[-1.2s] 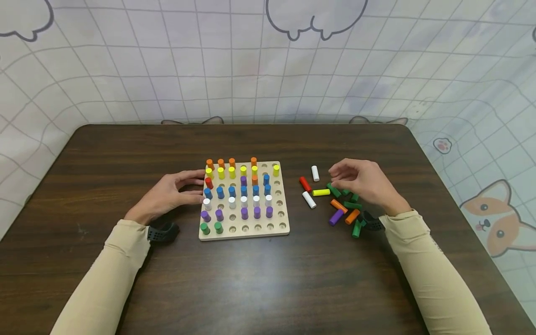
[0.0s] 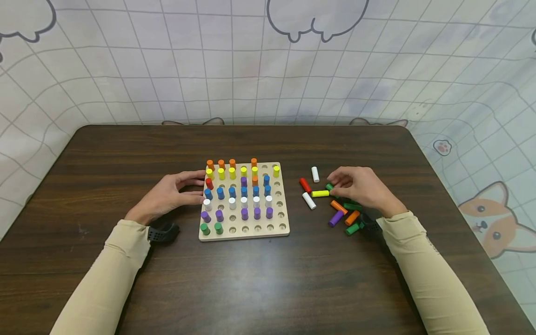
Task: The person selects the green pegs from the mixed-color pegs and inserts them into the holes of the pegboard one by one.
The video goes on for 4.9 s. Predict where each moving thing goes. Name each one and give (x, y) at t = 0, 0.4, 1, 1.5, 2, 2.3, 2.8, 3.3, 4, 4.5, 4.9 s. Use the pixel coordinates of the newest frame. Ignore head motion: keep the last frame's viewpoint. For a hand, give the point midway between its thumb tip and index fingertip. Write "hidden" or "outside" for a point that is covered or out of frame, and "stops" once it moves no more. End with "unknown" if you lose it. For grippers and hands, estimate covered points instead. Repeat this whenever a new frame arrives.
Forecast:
green peg: (331, 188) (330, 188) (331, 184) (331, 180) (324, 184) (313, 188) (296, 195) (276, 204) (252, 219) (240, 226) (234, 226)
right hand: (327, 188) (327, 186) (328, 182) (327, 179) (319, 182) (309, 186) (292, 194) (272, 203) (248, 218) (236, 224) (230, 226)

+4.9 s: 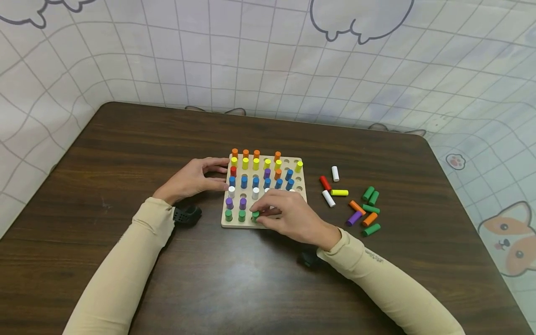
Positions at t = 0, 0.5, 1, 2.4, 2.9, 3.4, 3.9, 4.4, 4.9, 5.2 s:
right hand: (254, 216) (253, 216) (255, 216) (334, 179) (363, 164) (369, 171) (370, 181) (365, 186) (364, 183) (363, 182)

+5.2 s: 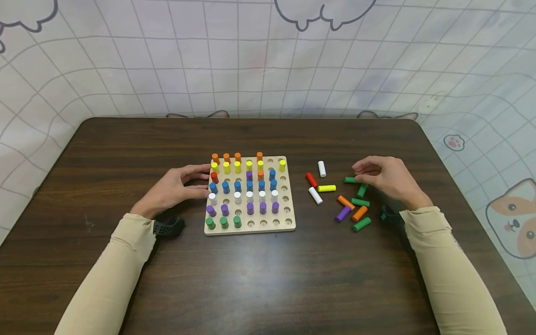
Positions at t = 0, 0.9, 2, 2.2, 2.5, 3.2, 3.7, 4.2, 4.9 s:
green peg: (351, 180) (347, 175) (347, 171) (346, 171) (344, 172) (339, 175) (332, 176) (315, 181) (287, 196)
right hand: (351, 175) (346, 175) (344, 172) (343, 171) (340, 173) (335, 176) (328, 176) (311, 183) (285, 195)

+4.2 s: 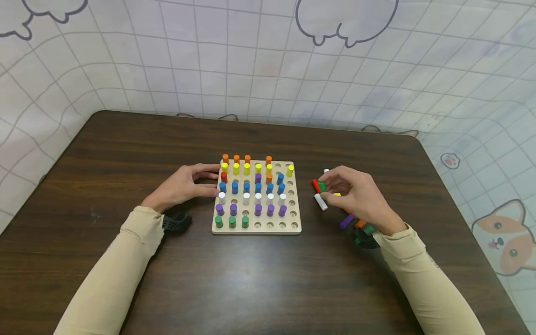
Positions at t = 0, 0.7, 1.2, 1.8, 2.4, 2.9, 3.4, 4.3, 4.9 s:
green peg: (323, 187) (297, 199) (282, 206) (264, 215) (260, 220) stops
right hand: (318, 188) (293, 198) (278, 207) (261, 215) (258, 220) (257, 221) (257, 221) (289, 209) (326, 192)

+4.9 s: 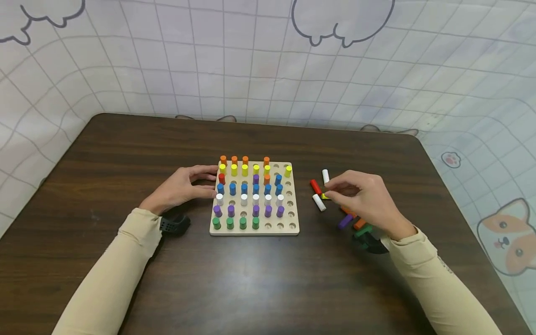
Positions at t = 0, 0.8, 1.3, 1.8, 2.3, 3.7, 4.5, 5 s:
green peg: (359, 197) (359, 197) (359, 197) (360, 200) (364, 200) (358, 191) (327, 196) (305, 204)
right hand: (324, 193) (354, 185) (357, 188) (357, 191) (359, 194) (353, 184) (323, 191) (303, 198)

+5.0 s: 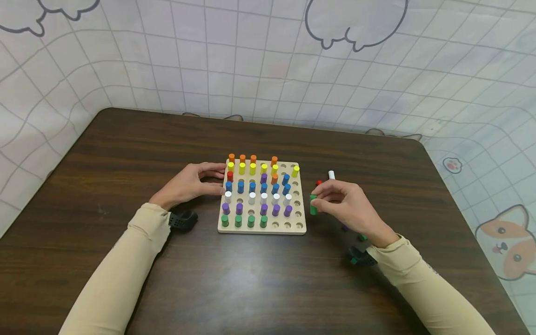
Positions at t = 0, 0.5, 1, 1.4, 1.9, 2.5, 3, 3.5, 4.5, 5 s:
green peg: (313, 205) (297, 211) (285, 219) (279, 222) stops
right hand: (311, 199) (296, 207) (286, 216) (280, 219) (278, 220) (292, 217) (323, 206) (349, 201) (360, 207) (362, 206)

